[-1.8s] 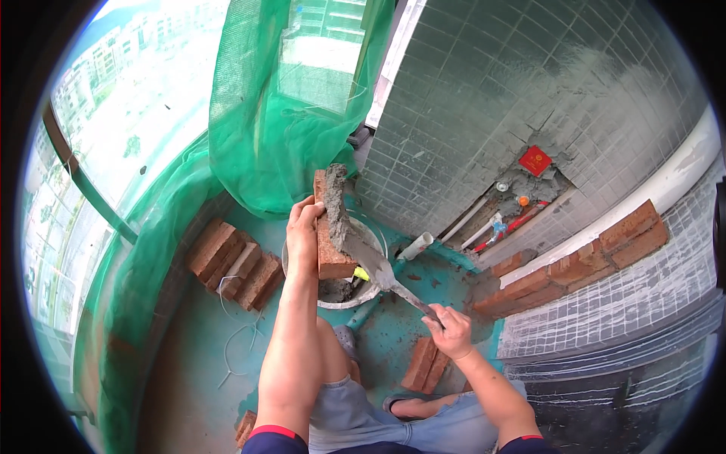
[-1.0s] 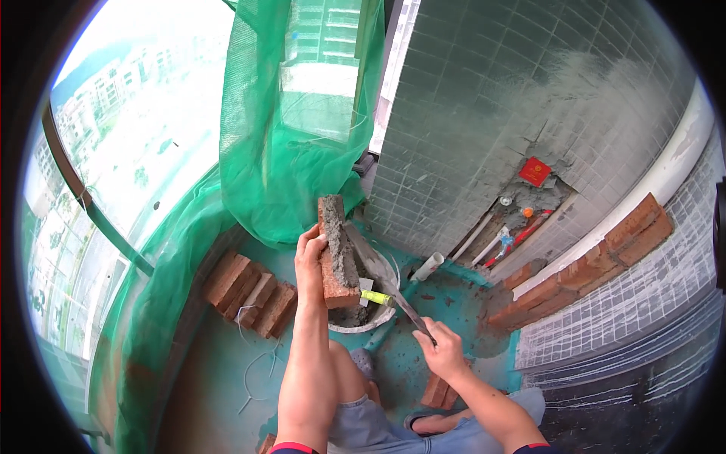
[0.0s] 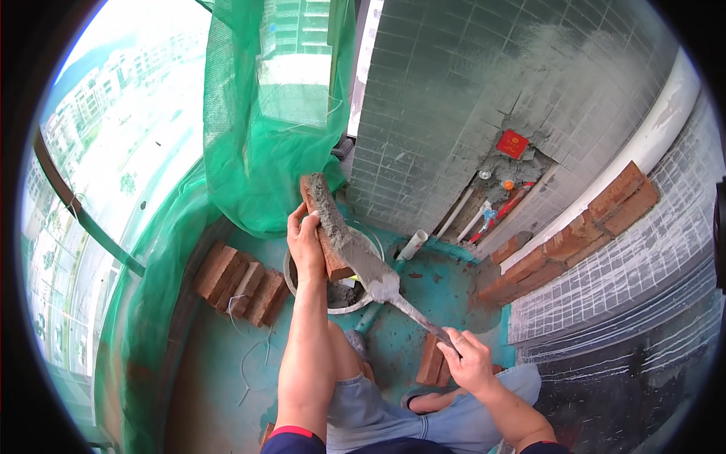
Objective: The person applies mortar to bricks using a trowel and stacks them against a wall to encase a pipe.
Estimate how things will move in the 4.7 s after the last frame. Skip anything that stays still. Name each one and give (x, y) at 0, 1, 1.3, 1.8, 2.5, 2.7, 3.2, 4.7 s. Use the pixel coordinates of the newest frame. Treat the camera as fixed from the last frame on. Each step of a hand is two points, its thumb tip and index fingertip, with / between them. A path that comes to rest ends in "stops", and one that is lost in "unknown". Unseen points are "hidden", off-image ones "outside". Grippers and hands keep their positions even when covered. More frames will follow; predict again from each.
red clay brick: (324, 227) (463, 328) (480, 320) (536, 241) (542, 215) stops
metal brick trowel: (391, 294) (519, 276) (523, 288) (513, 312) (512, 324) (510, 324) (511, 321) (506, 316)
left hand: (312, 212)/(306, 201) (470, 367)/(472, 323) (484, 345)/(480, 318) (534, 259)/(539, 245) (542, 221)/(535, 210) (540, 223)/(534, 211) stops
right hand: (446, 346)/(449, 333) (507, 318)/(503, 318) (510, 325)/(509, 328) (513, 331)/(497, 336) (508, 353)/(501, 353) stops

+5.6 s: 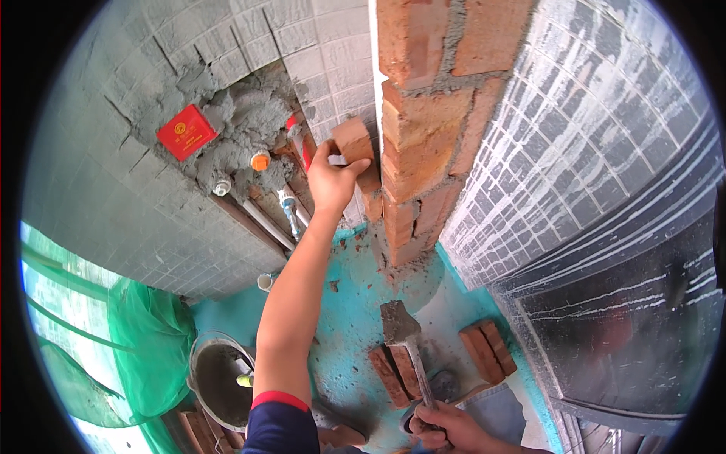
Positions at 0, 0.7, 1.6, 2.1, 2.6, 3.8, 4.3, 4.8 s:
red clay brick: (358, 152) (258, 283) (180, 445) (181, 432) (175, 429) (280, 396) (272, 365) (325, 391)
metal brick trowel: (411, 345) (401, 344) (178, 383) (173, 428) (232, 416) (289, 394) (324, 414) (340, 427)
left hand: (364, 162)/(343, 150) (267, 308)/(220, 269) outside/(166, 447) (185, 439)/(162, 424) (181, 436)/(159, 424) (252, 391)/(275, 380) (257, 365)/(269, 362) (306, 369)/(322, 367)
right hand: (424, 408)/(423, 422) (409, 401)/(409, 414) (224, 452)/(230, 440) outside (261, 431)/(281, 429) (327, 450)/(345, 449) outside outside

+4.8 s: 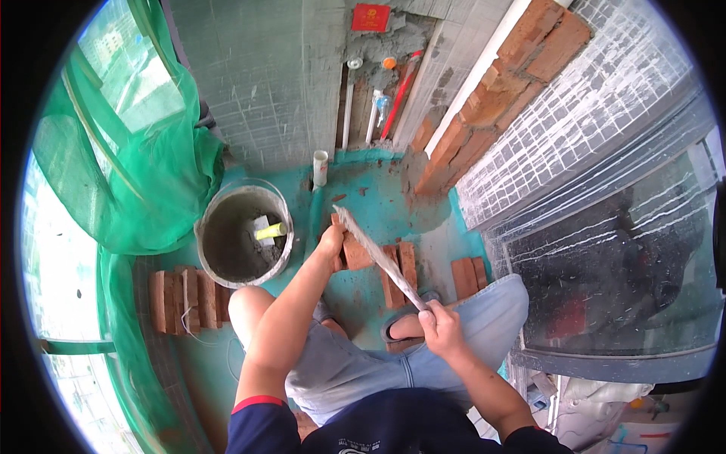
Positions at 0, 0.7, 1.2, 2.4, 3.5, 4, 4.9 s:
red clay brick: (354, 246) (347, 244) (341, 227) (332, 204) (327, 208) (337, 217) (340, 219)
metal brick trowel: (381, 259) (398, 260) (410, 265) (372, 239) (383, 223) (414, 236) (384, 220)
left hand: (349, 219)/(362, 223) (345, 224)/(354, 228) (336, 209)/(348, 212) (337, 202)/(331, 207) (330, 201)/(324, 207) (342, 211)/(332, 219) (346, 216)/(334, 222)
right hand: (422, 310)/(424, 313) (423, 303)/(429, 307) (426, 308)/(427, 312) (403, 296)/(409, 301) (399, 290)/(403, 292) (404, 290)/(407, 292) (395, 280)/(399, 285)

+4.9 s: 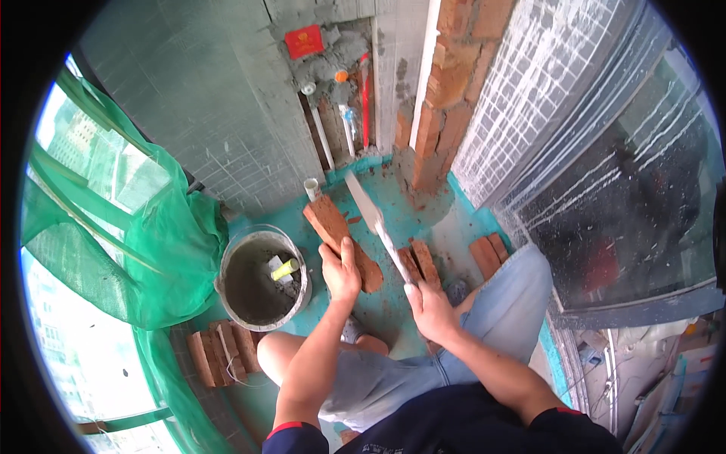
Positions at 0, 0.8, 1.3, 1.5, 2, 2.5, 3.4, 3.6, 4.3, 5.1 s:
red clay brick: (343, 243) (335, 246) (354, 256) (361, 252) (365, 251) (364, 256) (366, 254) (356, 257) (364, 255) (357, 257)
metal brick trowel: (382, 233) (398, 223) (358, 232) (398, 237) (379, 235) (377, 244) (379, 239) (386, 234) (376, 243) (394, 244)
left hand: (346, 239)/(339, 246) (301, 231)/(303, 218) (329, 224)/(330, 236) (337, 221)/(337, 234) (345, 221)/(337, 237) (344, 224)/(336, 237) (350, 221)/(341, 238) (338, 227)/(332, 241) stops
right hand: (407, 287)/(414, 290) (422, 291)/(427, 295) (399, 297)/(407, 295) (407, 292)/(415, 290) (407, 290)/(415, 290) (409, 294)/(420, 296) (413, 294)/(421, 297) (417, 298)/(426, 302) (409, 299)/(418, 300) (418, 307)/(427, 306)

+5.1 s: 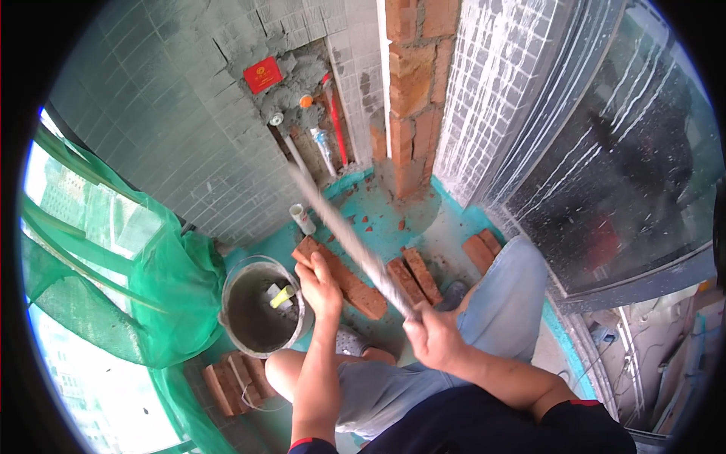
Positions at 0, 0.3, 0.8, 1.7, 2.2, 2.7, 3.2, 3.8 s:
red clay brick: (340, 279) (336, 277) (339, 276) (332, 275) (336, 274) (319, 259) (311, 259) (220, 355)
metal brick trowel: (370, 263) (381, 260) (389, 267) (375, 245) (379, 285) (417, 292) (396, 255) (297, 291)
left hand: (316, 254)/(315, 264) (311, 253)/(310, 261) (312, 252)/(316, 254) (302, 253)/(309, 255) (298, 255)/(321, 247) (288, 241)/(305, 252) (266, 247)/(291, 232) (186, 350)/(204, 334)
right hand: (402, 321)/(412, 319) (412, 312)/(423, 317) (401, 318)/(409, 316) (415, 312)/(423, 313) (428, 336)/(436, 335) (422, 335)/(429, 334) (423, 317)/(429, 323) (349, 311)/(364, 305)

